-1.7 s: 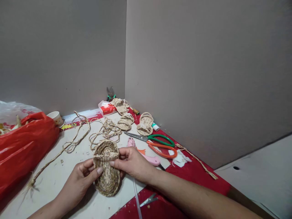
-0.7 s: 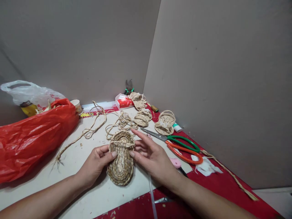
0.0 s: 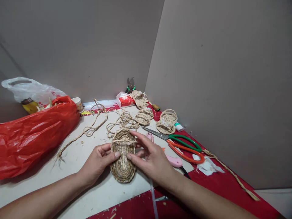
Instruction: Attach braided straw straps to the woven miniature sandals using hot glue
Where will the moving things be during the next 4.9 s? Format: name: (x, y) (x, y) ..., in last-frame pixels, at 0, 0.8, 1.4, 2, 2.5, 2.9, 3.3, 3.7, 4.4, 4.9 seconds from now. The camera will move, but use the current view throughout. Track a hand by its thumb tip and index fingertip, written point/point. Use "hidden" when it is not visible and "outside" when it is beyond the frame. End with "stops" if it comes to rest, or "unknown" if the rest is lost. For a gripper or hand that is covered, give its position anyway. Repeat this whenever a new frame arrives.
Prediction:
woven straw sandal sole with one strap: (123, 156) (129, 157) (127, 163) (117, 158) (117, 161) (115, 161) (113, 158) stops
finished woven sandal with white trim: (144, 116) (144, 116) (144, 116) (144, 116) (140, 117) (146, 104) (143, 119) (134, 125) (129, 124) (131, 124)
left hand: (121, 155)/(125, 147) (126, 166)/(130, 157) (123, 162)/(128, 153) (118, 149)/(121, 148) (118, 151)/(118, 153) (117, 151)/(118, 154) (116, 148)/(118, 149) (114, 146)/(116, 147) (115, 146)/(118, 144) (115, 146)/(118, 143)
right hand: (129, 155)/(129, 132) (127, 156)/(132, 132) (126, 156)/(131, 133) (136, 146)/(136, 131) (140, 115)/(140, 114) (142, 118)/(142, 120) (140, 143)/(137, 144) (139, 150)/(135, 150) (134, 148)/(131, 149) (134, 147)/(131, 149)

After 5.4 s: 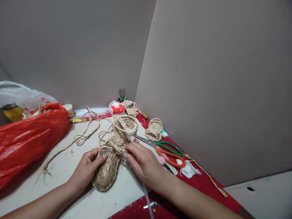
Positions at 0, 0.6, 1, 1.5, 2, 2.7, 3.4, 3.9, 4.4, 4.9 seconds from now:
woven straw sandal sole with one strap: (107, 168) (108, 169) (108, 168) (109, 165) (108, 165) (108, 164) (109, 160) (113, 166) (112, 169) (117, 173)
left hand: (110, 155)/(112, 154) (111, 156)/(113, 155) (111, 156)/(113, 156) (109, 155)/(111, 158) (109, 155)/(110, 158) (110, 154)/(112, 153) (108, 153)/(113, 150) (109, 157)/(111, 156) (108, 156)/(109, 161) (112, 162)/(111, 156)
right hand: (126, 154)/(124, 156) (126, 154)/(124, 155) (128, 151)/(126, 152) (132, 145)/(131, 146) (132, 142)/(131, 142) (128, 141)/(126, 140) (118, 159)/(117, 161) (119, 158)/(121, 164) (117, 161)/(119, 167) (120, 160)/(125, 167)

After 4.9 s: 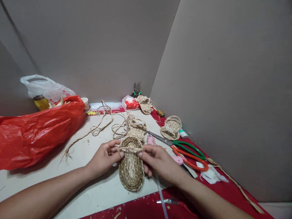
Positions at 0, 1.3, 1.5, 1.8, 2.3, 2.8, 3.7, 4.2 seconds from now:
woven straw sandal sole with one strap: (131, 164) (133, 162) (130, 171) (129, 180) (127, 173) stops
braided straw cord with frayed end: (80, 138) (80, 138) (80, 138) (80, 137) (81, 133) (133, 140) (121, 163) (113, 146)
left hand: (127, 154)/(126, 148) (126, 158)/(125, 147) (101, 121)/(103, 122) (93, 112)/(94, 116) (97, 112)/(96, 109) (134, 149)/(133, 152) (117, 170)/(115, 169) (108, 146)/(110, 148)
right hand: (135, 153)/(139, 160) (138, 152)/(143, 159) (135, 160)/(142, 166) (133, 166)/(141, 173) (136, 159)/(131, 151) (149, 151)/(143, 137) (137, 157)/(134, 156) (130, 159)/(138, 158)

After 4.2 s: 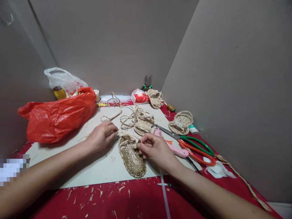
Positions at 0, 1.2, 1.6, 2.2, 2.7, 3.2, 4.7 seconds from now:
braided straw cord with frayed end: (120, 134) (131, 163) (130, 162) (128, 162) (105, 156) (102, 156) (114, 151)
left hand: (117, 133)/(118, 135) (122, 151)/(124, 153) (121, 150)/(122, 155) (124, 146)/(117, 153) (122, 134)/(125, 134) (125, 134)/(129, 135) (124, 135)/(126, 136)
right hand: (136, 144)/(143, 144) (141, 144)/(138, 145) (141, 144)/(137, 145) (139, 143)/(137, 144) (134, 147)/(137, 150) (135, 151)/(137, 157) (132, 153)/(135, 161)

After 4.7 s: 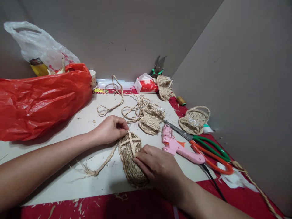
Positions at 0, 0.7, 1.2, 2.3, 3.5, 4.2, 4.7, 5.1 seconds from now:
woven straw sandal sole with one strap: (132, 160) (132, 160) (132, 160) (132, 160) (142, 170) (146, 171) stops
braided straw cord with frayed end: (112, 154) (113, 156) (114, 155) (120, 153) (119, 163) (121, 164) (122, 159) (121, 165)
left hand: (126, 133)/(128, 135) (128, 135)/(130, 134) (131, 135)/(130, 132) (133, 131)/(129, 121) (143, 146)/(140, 136) (146, 147)/(145, 140) (145, 146)/(137, 146) (149, 150)/(140, 150)
right hand: (136, 157)/(138, 166) (139, 158)/(139, 167) (138, 159)/(138, 168) (176, 137)/(147, 124) (141, 162)/(137, 149) (146, 163)/(136, 152) (144, 157)/(138, 146) (143, 159)/(138, 149)

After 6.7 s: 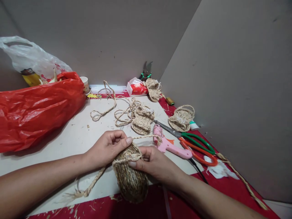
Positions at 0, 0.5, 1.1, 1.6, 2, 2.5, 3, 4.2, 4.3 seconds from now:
braided straw cord with frayed end: (103, 170) (98, 168) (94, 143) (124, 134) (124, 144) (123, 144) (106, 159) (115, 161) (114, 164)
left hand: (134, 139)/(128, 148) (128, 130)/(127, 138) (116, 114)/(111, 122) (122, 131)/(123, 135) (122, 140)/(125, 144) (118, 144)/(125, 145) (118, 141)/(121, 146) (116, 150)/(115, 148) (117, 152)/(115, 150)
right hand: (128, 166)/(128, 166) (131, 165)/(131, 165) (150, 141)/(146, 130) (142, 157)/(146, 155) (135, 164)/(142, 169) (138, 164)/(144, 171) (137, 165)/(143, 172) (140, 152)/(141, 158) (141, 146)/(138, 147)

